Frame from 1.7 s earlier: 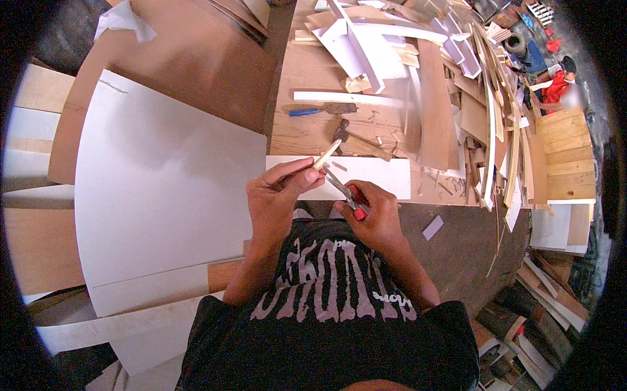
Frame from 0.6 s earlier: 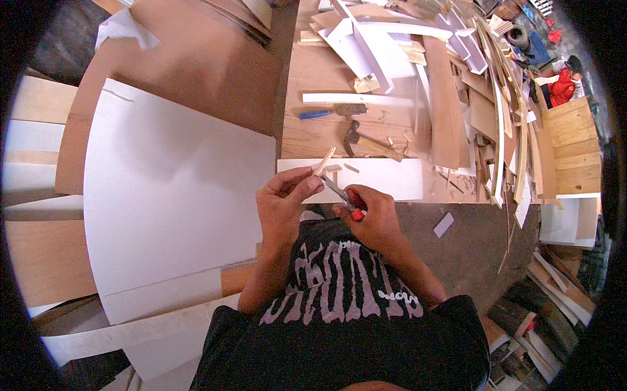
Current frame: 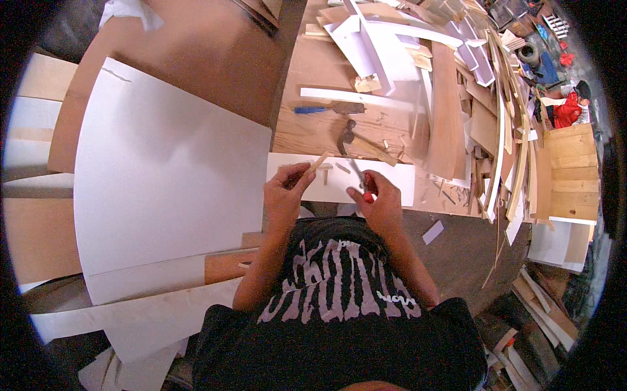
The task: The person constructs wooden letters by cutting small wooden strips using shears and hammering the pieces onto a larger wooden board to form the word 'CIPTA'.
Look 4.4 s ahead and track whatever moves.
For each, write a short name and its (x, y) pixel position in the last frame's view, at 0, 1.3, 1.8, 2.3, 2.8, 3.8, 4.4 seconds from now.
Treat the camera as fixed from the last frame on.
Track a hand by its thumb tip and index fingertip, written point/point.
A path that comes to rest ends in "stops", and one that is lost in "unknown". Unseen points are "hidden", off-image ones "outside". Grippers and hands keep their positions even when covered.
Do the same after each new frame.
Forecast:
red-handled shears: (362, 183) (393, 129) stops
thin wooden strip: (315, 166) (334, 176) (334, 176) (334, 174) (333, 174) (332, 180) (332, 180)
left hand: (311, 177)/(306, 168) (334, 189)/(330, 184) (336, 186)/(329, 181) (335, 181)/(334, 175) (335, 182)/(333, 176) (347, 189)/(343, 184) (425, 200)/(429, 193)
right hand: (349, 189)/(364, 175) (346, 177)/(346, 167) (344, 174)/(342, 168) (345, 173)/(343, 168) (345, 176)/(343, 168) (387, 182)/(387, 176) (443, 201)/(446, 200)

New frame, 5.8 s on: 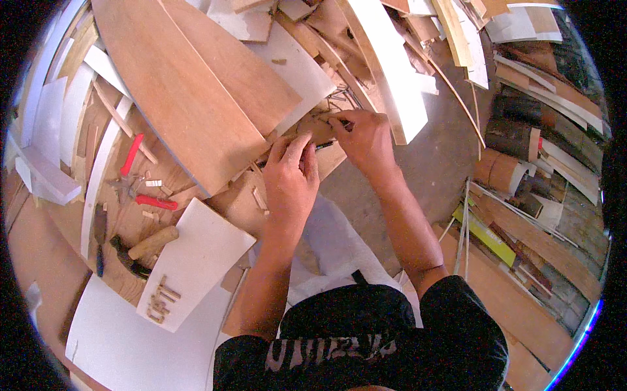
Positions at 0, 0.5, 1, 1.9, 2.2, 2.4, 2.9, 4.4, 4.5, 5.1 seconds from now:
thin wooden strip: (171, 291) (171, 291) (171, 291) (166, 283) (168, 280) (169, 277) hidden hidden hidden hidden
left hand: (315, 146)/(309, 136) (321, 147)/(317, 139) (233, 258)/(224, 253) (180, 283)/(168, 286) (183, 281)/(169, 281) (185, 279)/(172, 279) (185, 279)/(172, 278) (178, 278)/(171, 280) stops
right hand: (335, 122)/(338, 116) (333, 119)/(337, 112) (285, 201)/(287, 194) (166, 271)/(163, 267) (169, 271)/(166, 267) (170, 270)/(166, 267) (171, 272)/(169, 273) (169, 272)/(161, 273) (169, 272)/(161, 274) (174, 265)/(163, 265)

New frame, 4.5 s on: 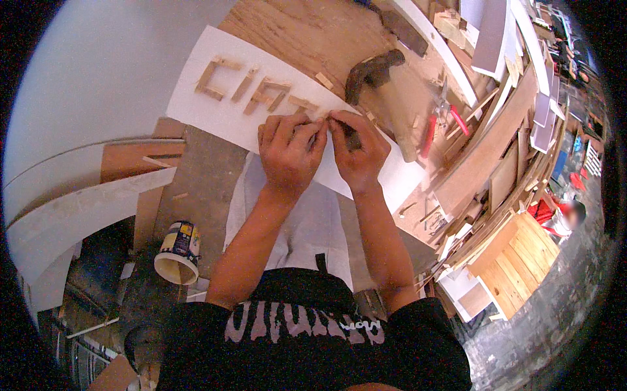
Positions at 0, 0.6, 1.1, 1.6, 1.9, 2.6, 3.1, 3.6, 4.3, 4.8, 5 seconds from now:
claw hammer with wooden handle: (383, 92) (383, 92) (383, 92) (383, 92) (383, 92) (383, 92) (383, 92) (383, 92) (382, 90) (402, 122) (381, 138)
right hand: (334, 123)/(338, 114) (333, 125)/(338, 112) (330, 124)/(337, 113) (332, 125)/(336, 113) (331, 123)/(337, 111) (386, 111)/(396, 103) (365, 119)/(379, 103) (333, 125)/(338, 113) (373, 113)/(400, 99) (385, 144)/(391, 125) (369, 159)/(372, 144)

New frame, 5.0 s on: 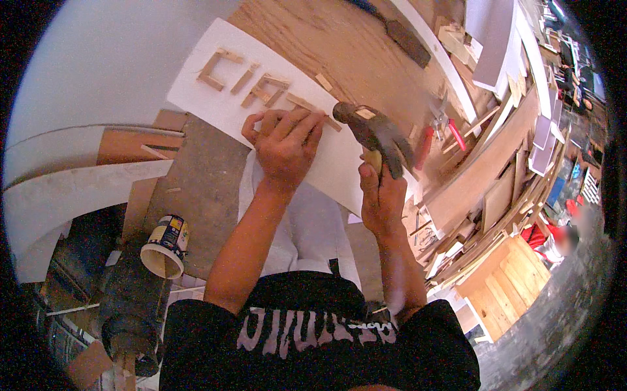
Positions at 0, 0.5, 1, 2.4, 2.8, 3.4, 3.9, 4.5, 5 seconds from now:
claw hammer with wooden handle: (375, 144) (374, 146) (371, 154) (364, 147) (368, 150) (367, 159) (361, 158) (346, 147) (402, 165)
left hand: (317, 121)/(316, 114) (320, 122)/(317, 115) (321, 122)/(318, 114) (320, 121)/(319, 117) (320, 124)/(319, 117) (319, 125)/(312, 125) (317, 125)/(312, 127) (315, 125)/(308, 125) (317, 135)/(307, 125)
right hand: (362, 164)/(367, 149) (360, 162)/(358, 161) (351, 174)/(359, 157) (343, 166)/(350, 147) (352, 168)/(357, 158) (348, 179)/(357, 162) (343, 175)/(352, 158) (336, 164)/(344, 156) (394, 179)/(406, 175)

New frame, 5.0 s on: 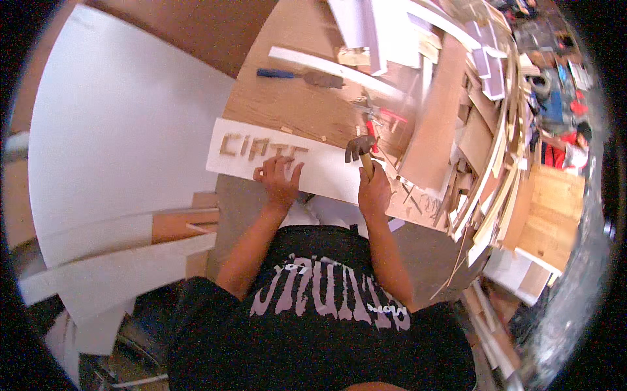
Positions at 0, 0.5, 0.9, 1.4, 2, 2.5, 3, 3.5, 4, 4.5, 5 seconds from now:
red-handled shears: (372, 116) (372, 116) (372, 116) (372, 116) (372, 116) (372, 116) (372, 116) (378, 153) (304, 205) (297, 206) (301, 202)
claw hammer with wooden handle: (363, 156) (378, 159) stops
long thin wooden strip: hidden (408, 102) (408, 102) (397, 87) (378, 117) (349, 162) (351, 147) (315, 141) (286, 155) (283, 199) (299, 195)
left hand: (300, 163)/(291, 160) (348, 176)/(346, 173) (363, 181)/(362, 178) (367, 161)/(362, 151) (354, 191)/(372, 173) (322, 171)/(323, 162) (319, 168)/(321, 147) (299, 164)/(309, 153) (272, 174)/(284, 170) (255, 203)/(257, 189) (265, 200)/(268, 185)
right hand: (363, 169)/(373, 162) (373, 174)/(383, 163) (384, 181)/(392, 169) (369, 118)/(374, 113) (372, 200)/(374, 193) (370, 149)/(383, 137) (370, 125)/(380, 101) (374, 150)/(369, 137) (284, 233)/(287, 210) (281, 218)/(300, 188) (287, 213)/(303, 197)

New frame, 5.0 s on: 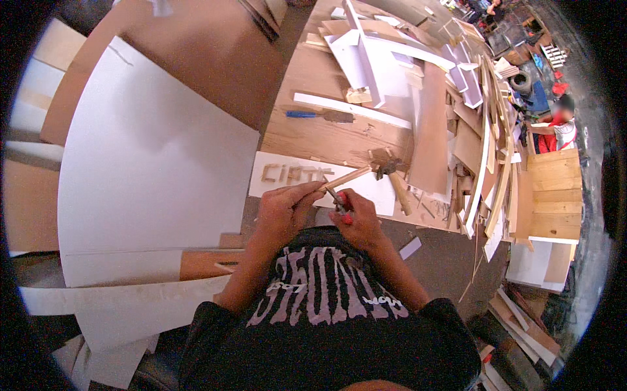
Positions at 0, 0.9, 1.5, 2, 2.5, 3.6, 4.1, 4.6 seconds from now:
red-handled shears: (339, 202) (350, 209) (349, 201) (346, 203) (347, 203) (383, 186) (391, 178) (410, 149)
long thin wooden strip: (346, 179) (335, 193) (331, 193) (330, 194) (331, 194) (368, 185) (365, 161) hidden
left hand: (317, 195)/(318, 185) (330, 205)/(328, 206) (328, 204)/(329, 203) (327, 207)/(327, 206) (327, 207)/(328, 207) (366, 181)/(365, 186) (365, 162)/(363, 157) (403, 110)/(404, 103)
right hand: (328, 214)/(339, 201) (349, 218)/(356, 215) (352, 211)/(360, 206) (351, 212)/(360, 209) (349, 211)/(357, 209) (377, 192)/(386, 199) (386, 185)/(389, 186) (403, 154)/(402, 156)

